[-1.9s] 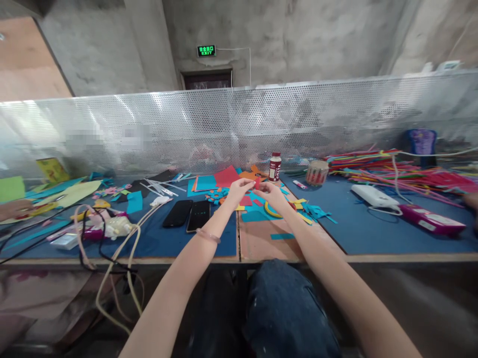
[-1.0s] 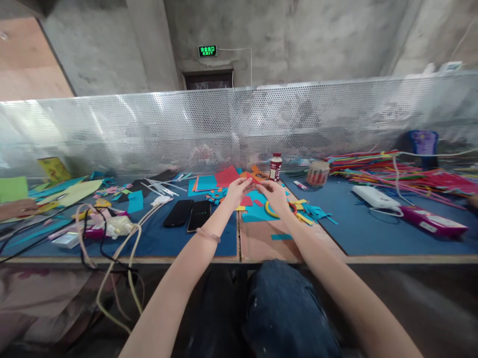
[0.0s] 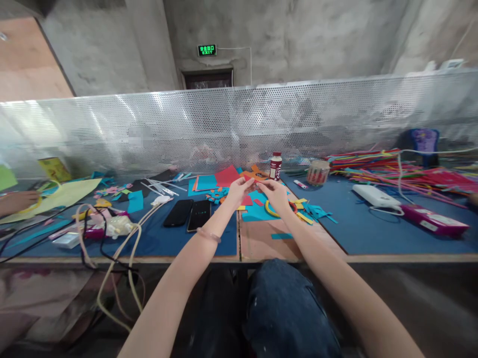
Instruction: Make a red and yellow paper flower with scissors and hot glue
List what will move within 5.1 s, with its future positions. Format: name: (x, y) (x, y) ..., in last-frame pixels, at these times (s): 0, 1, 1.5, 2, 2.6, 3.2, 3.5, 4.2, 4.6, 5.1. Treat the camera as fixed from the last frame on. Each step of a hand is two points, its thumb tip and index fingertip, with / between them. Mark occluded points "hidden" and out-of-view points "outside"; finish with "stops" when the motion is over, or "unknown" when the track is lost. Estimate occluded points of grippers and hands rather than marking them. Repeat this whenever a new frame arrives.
left hand: (254, 180)/(251, 182) (255, 182)/(249, 188) (254, 182)/(255, 187) (257, 186)/(256, 190) (256, 185)/(255, 190) (256, 187)/(254, 192) (255, 187)/(253, 192) (257, 186)/(258, 188) (255, 184)/(257, 188) (253, 182)/(254, 185)
right hand: (260, 184)/(258, 184) (258, 187)/(259, 192) (260, 187)/(260, 194) (260, 186)/(259, 195) (256, 189)/(258, 196) (258, 188)/(257, 197) (257, 189)/(256, 197) (259, 192)/(259, 197) (256, 190)/(254, 197) (255, 188)/(253, 197)

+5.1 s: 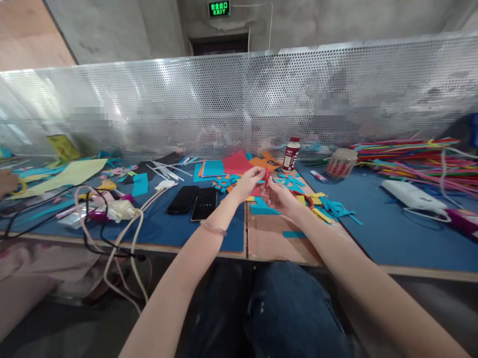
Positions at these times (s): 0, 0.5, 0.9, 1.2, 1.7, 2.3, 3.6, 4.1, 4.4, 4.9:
left hand: (267, 172)/(267, 175) (268, 174)/(266, 176) (269, 176)/(268, 177) (268, 176)/(267, 179) (266, 173)/(268, 172) (270, 176)/(270, 176) (269, 183)/(271, 176) stops
right hand: (269, 179)/(265, 189) (273, 178)/(272, 171) (273, 179)/(271, 170) (273, 180)/(270, 171) (275, 177)/(268, 173) (274, 180)/(269, 178) stops

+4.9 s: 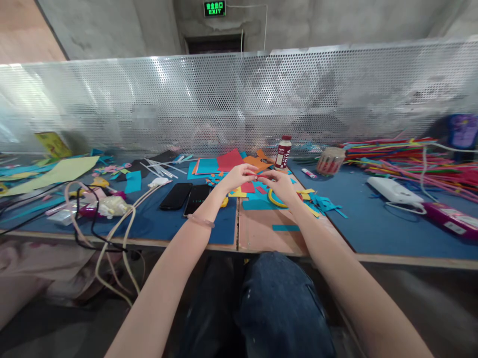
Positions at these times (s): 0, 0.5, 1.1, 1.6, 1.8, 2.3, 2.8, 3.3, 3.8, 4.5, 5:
left hand: (257, 178)/(258, 170) (259, 177)/(259, 170) (259, 177)/(258, 169) (260, 179)/(258, 169) (260, 180)/(258, 170) (259, 178)/(255, 171) (253, 166)/(256, 174) (251, 164)/(258, 173) (258, 178)/(261, 177) (257, 170)/(255, 173) (258, 171)/(256, 176)

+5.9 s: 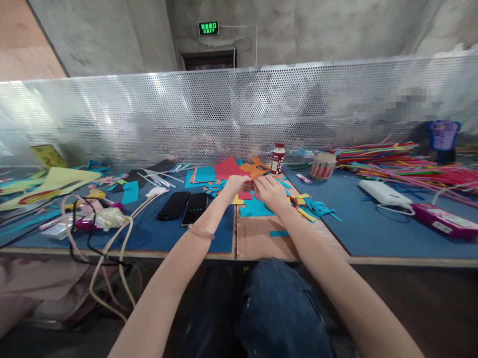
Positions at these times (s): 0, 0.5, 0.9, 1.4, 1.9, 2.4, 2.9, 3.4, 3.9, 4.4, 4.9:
right hand: (257, 187)/(252, 183) (259, 185)/(256, 184) (260, 183)/(258, 183) (260, 183)/(258, 181) (262, 179)/(260, 178) (262, 179)/(259, 177) (261, 178)/(259, 179) (264, 178)/(261, 183) (260, 185)/(258, 188) (258, 186)/(257, 190) (256, 188)/(257, 193)

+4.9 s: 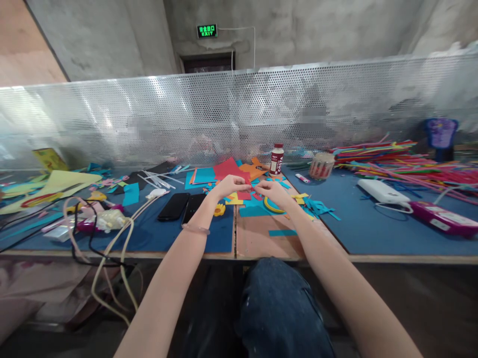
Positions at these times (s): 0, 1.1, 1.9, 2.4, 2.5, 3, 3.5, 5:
small red paper piece: (252, 187) (251, 170) stops
left hand: (251, 187)/(248, 191) (253, 174)/(252, 179) (254, 173)/(254, 178) stops
right hand: (255, 188)/(256, 193) (259, 177)/(258, 178) (261, 175)/(260, 175) (260, 176)/(260, 179) (260, 176)/(260, 179) (259, 177)/(257, 177) (260, 176)/(258, 176) (262, 174)/(260, 176)

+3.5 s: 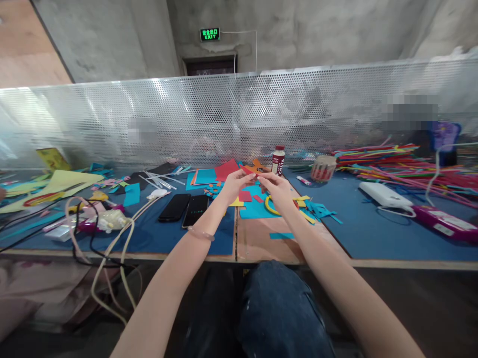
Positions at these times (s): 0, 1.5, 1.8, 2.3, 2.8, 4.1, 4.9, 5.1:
small red paper piece: (250, 172) (251, 171) (251, 172) (253, 174) (256, 180) (252, 175) (252, 176) (249, 172)
right hand: (262, 178)/(259, 178) (264, 176)/(261, 178) (264, 177)/(262, 178) (264, 177)/(261, 179) (261, 182)/(262, 182) (256, 170)/(253, 174) (254, 173)/(254, 176) (254, 174)/(256, 167)

